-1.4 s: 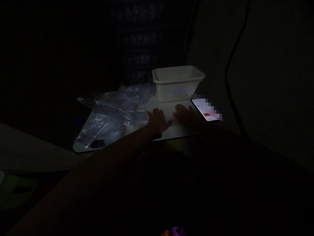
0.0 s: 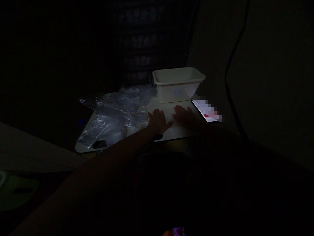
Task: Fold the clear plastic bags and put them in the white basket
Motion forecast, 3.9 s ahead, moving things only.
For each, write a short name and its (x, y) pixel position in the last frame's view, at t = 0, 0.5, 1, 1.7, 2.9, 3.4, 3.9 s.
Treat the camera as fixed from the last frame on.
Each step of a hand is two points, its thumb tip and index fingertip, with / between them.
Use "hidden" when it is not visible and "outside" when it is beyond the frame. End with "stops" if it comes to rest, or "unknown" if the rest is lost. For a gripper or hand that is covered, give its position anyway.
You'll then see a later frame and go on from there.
clear plastic bag: (167, 119) (167, 119) (167, 119) (167, 117) (167, 118) (171, 108) (168, 112)
right hand: (174, 116)/(173, 109) (175, 117)/(174, 110) (175, 117)/(173, 110) (181, 115)/(175, 110) (180, 115)/(175, 110) (190, 91)/(177, 98) (184, 94)/(171, 104)

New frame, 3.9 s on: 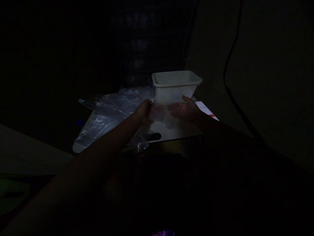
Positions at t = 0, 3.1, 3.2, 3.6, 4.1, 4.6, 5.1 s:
clear plastic bag: (166, 113) (165, 120) stops
left hand: (153, 102)/(161, 105) (151, 116)/(155, 114) (151, 115)/(153, 114) (157, 116)/(157, 111) (161, 121)/(159, 114) (161, 121)/(156, 113) unknown
right hand: (182, 96)/(169, 106) (178, 116)/(175, 114) (178, 117)/(177, 114) (178, 108)/(175, 105) (160, 119)/(160, 113) (160, 121)/(161, 114) (169, 120)/(169, 114)

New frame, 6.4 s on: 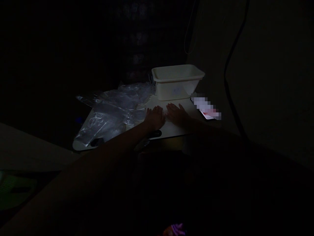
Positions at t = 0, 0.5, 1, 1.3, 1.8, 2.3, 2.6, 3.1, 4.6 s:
right hand: (166, 114)/(166, 107) (164, 117)/(165, 110) (169, 116)/(168, 109) (172, 116)/(171, 109) (175, 114)/(176, 107) (177, 111)/(176, 109) (173, 109)/(174, 110) (172, 112)/(174, 112) (170, 101)/(169, 98)

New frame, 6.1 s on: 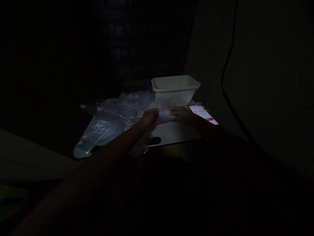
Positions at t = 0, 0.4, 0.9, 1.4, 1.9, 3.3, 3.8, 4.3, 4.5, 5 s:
clear plastic bag: (166, 114) (166, 118) (166, 121) (164, 125) stops
left hand: (159, 115)/(160, 112) (156, 117)/(159, 114) (160, 119)/(160, 114) (166, 128)/(165, 119) (168, 129)/(166, 119) unknown
right hand: (170, 113)/(169, 111) (171, 115)/(168, 112) (169, 112)/(166, 110) (163, 125)/(161, 120) stops

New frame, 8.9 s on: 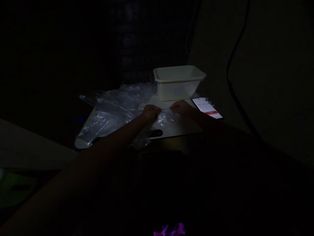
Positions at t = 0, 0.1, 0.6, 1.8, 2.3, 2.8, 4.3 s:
clear plastic bag: (166, 117) (166, 117) (166, 114) (167, 111) (167, 111) (168, 109) (167, 106)

